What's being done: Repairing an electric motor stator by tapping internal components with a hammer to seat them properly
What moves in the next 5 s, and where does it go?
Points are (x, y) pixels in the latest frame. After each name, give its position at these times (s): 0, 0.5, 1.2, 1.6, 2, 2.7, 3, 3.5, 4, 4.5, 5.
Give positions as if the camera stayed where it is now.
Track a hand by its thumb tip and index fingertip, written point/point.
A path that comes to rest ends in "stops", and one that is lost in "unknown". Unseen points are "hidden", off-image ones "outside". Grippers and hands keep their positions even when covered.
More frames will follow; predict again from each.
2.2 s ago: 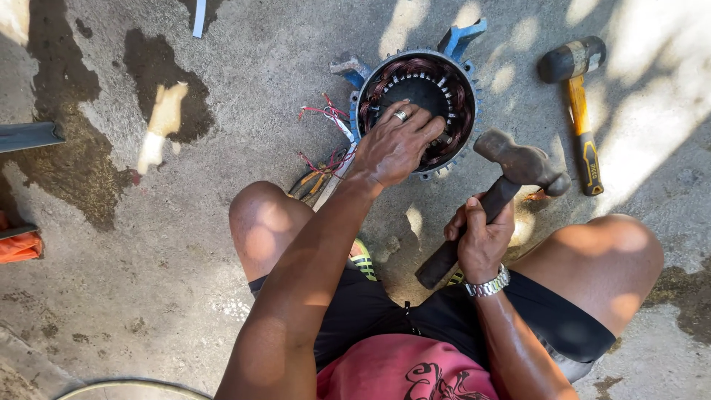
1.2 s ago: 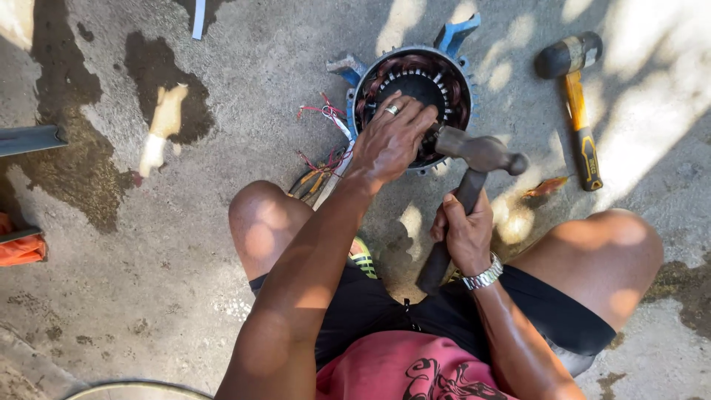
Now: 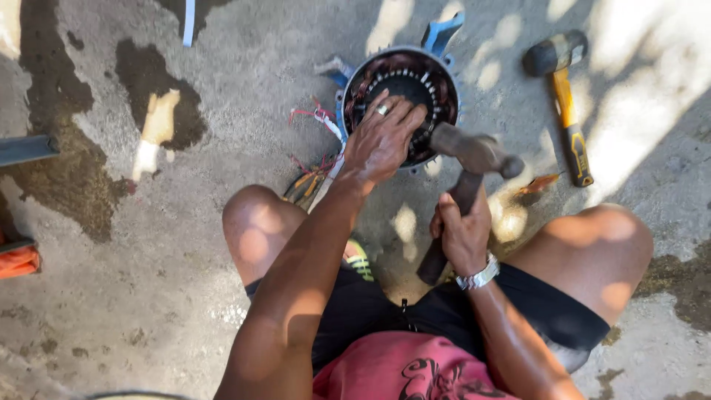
ball-peen hammer: (467, 187) (480, 190) (460, 181) (481, 191) (480, 194) (480, 189) (473, 192) (454, 187) (497, 202) (478, 196) (463, 188)
left hand: (418, 123)/(426, 106) (414, 120)/(424, 104) (409, 121)/(418, 107) (409, 127)/(430, 117) (406, 125)/(427, 116) (407, 123)/(428, 114) (410, 122)/(426, 107) (413, 124)/(426, 109) (411, 124)/(423, 107) (410, 126)/(426, 106) (395, 123)/(421, 99)
right hand: (448, 193)/(452, 196) (452, 191)/(453, 190) (438, 189)/(442, 194) (457, 198)/(456, 202) (457, 200)/(457, 204) (456, 198)/(456, 202) (451, 201)/(451, 203) (434, 196)/(434, 200) (459, 194)/(453, 204) (452, 195)/(453, 197) (440, 194)/(447, 188)

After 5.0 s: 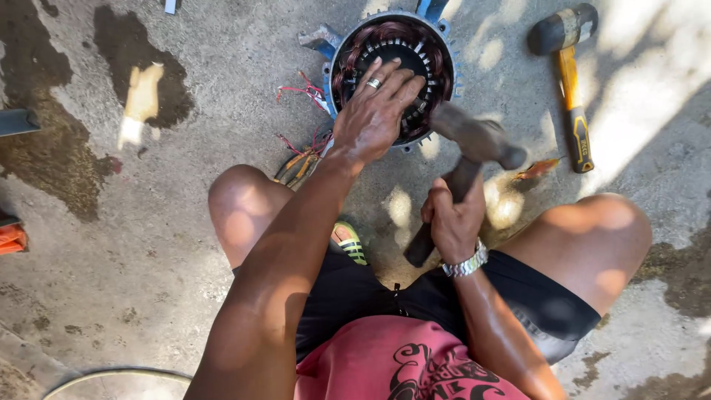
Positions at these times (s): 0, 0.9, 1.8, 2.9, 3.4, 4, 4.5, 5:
ball-peen hammer: (464, 173) (454, 157) (481, 174) (467, 162) (452, 163) (448, 159) (470, 180) (446, 146)
left hand: (393, 104)/(420, 77) (397, 95)/(416, 73) (399, 90)/(417, 76) (407, 90)/(415, 85) (410, 89)/(414, 87) (413, 93)/(414, 86) (409, 86)/(412, 83) (395, 87)/(404, 78)
right hand: (439, 180)/(447, 173) (429, 177)/(433, 169) (452, 189)/(459, 185) (439, 173)/(444, 172) (423, 171)/(433, 181) (421, 169)/(429, 169) (432, 174)/(430, 179) (426, 171)/(432, 163)

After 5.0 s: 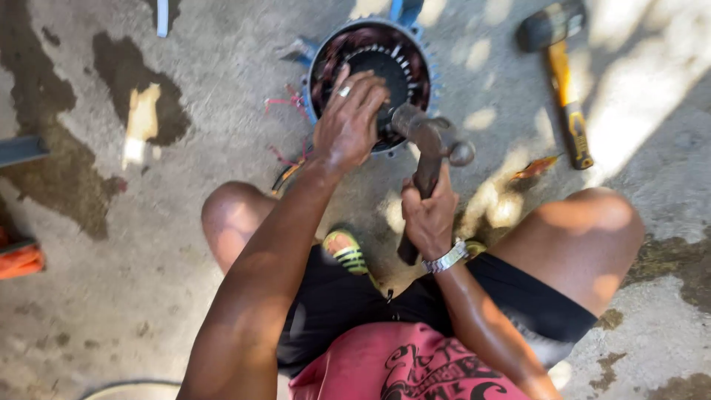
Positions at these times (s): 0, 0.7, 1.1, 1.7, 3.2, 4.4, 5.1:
ball-peen hammer: (429, 162) (453, 173) (450, 176) (427, 181) (442, 195) (418, 179) (443, 180)
left hand: (377, 105)/(384, 97) (376, 114)/(393, 103) (376, 116)/(394, 103) (381, 112)/(397, 105) (376, 109)/(389, 102) (377, 111)/(383, 101) (372, 114)/(388, 104)
right hand: (410, 187)/(416, 179) (424, 189)/(433, 183) (421, 190)/(429, 183) (408, 190)/(407, 189) (410, 191)/(410, 193) (397, 194)/(400, 184) (416, 195)/(423, 189)

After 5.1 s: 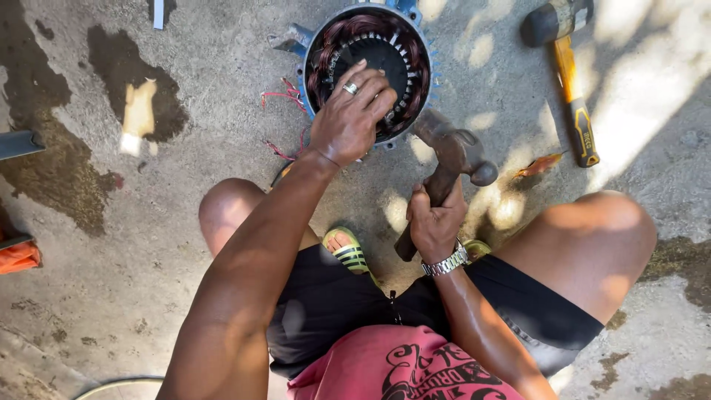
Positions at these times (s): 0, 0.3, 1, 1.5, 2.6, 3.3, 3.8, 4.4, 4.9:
ball-peen hammer: (447, 172) (447, 172) (419, 168) (415, 157) (410, 166) (425, 175) (419, 168) (408, 161) (409, 153)
left hand: (373, 105)/(390, 94) (371, 104)/(390, 92) (374, 104)/(390, 94) (381, 101)/(390, 87) (392, 100)/(392, 86) (381, 96)/(387, 82) (381, 96)/(387, 79) (381, 95)/(385, 81) (376, 90)/(382, 78)
right hand: (419, 188)/(426, 182) (419, 189)/(425, 182) (395, 188)/(402, 184) (392, 179)/(394, 179) (388, 175)/(389, 185) (398, 183)/(399, 179) (396, 185)/(398, 178) (391, 184)/(390, 180) (395, 184)/(398, 182)

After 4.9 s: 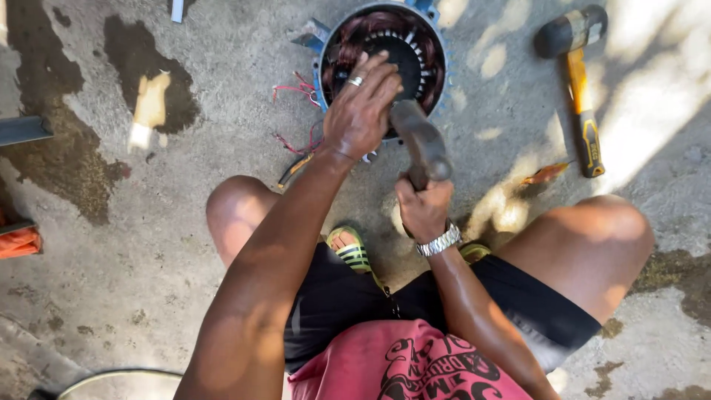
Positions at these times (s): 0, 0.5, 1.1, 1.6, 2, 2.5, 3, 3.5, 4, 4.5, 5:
ball-peen hammer: (421, 156) (437, 168) (451, 169) (451, 167) (452, 167) (453, 167) (453, 168) (455, 167) (450, 168) (421, 152) (425, 167)
thin metal punch: hidden hidden (399, 115) (398, 110) (395, 110) (394, 106) stops
right hand: (405, 185)/(408, 183) (414, 186)/(414, 192) (424, 186)/(426, 188) (422, 184)/(427, 185) (423, 184)/(427, 186) (423, 183)/(427, 186) (423, 183)/(427, 186) (423, 182)/(429, 185) (419, 185)/(425, 188) (401, 169)/(408, 165) (402, 180)/(406, 175)

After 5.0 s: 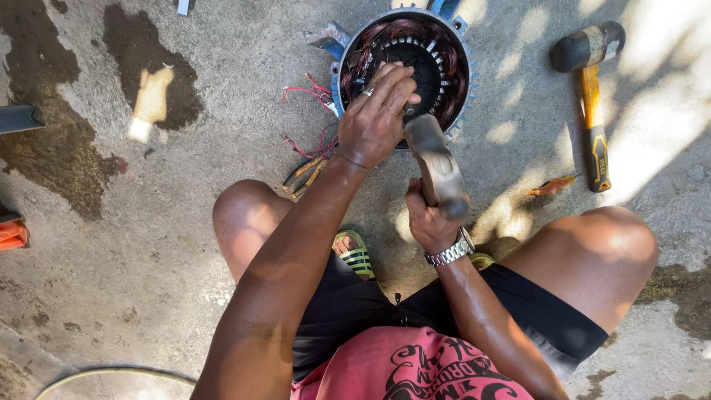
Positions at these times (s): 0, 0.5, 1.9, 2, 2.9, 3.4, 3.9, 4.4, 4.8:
ball-peen hammer: (435, 173) (427, 175) (427, 162) (445, 177) (464, 183) (467, 184) (463, 181) (451, 181) (453, 182)
thin metal punch: (405, 109) hidden hidden (401, 104) (404, 94) (409, 112) (409, 108) (403, 113) (401, 112)
left hand: (409, 98)/(414, 85) (405, 100)/(414, 86) (393, 94)/(410, 78) (393, 96)/(412, 82) (413, 96)/(411, 91) (407, 96)/(415, 91) (405, 97)/(417, 90) (394, 106)/(414, 80) (396, 106)/(413, 81)
right hand: (412, 185)/(416, 181) (408, 187)/(411, 179) (415, 178)/(417, 179) (420, 181)/(424, 176) (435, 191)/(437, 191) (435, 189)/(437, 191) (431, 189)/(434, 191) (424, 190)/(426, 191) (427, 191)/(428, 193)

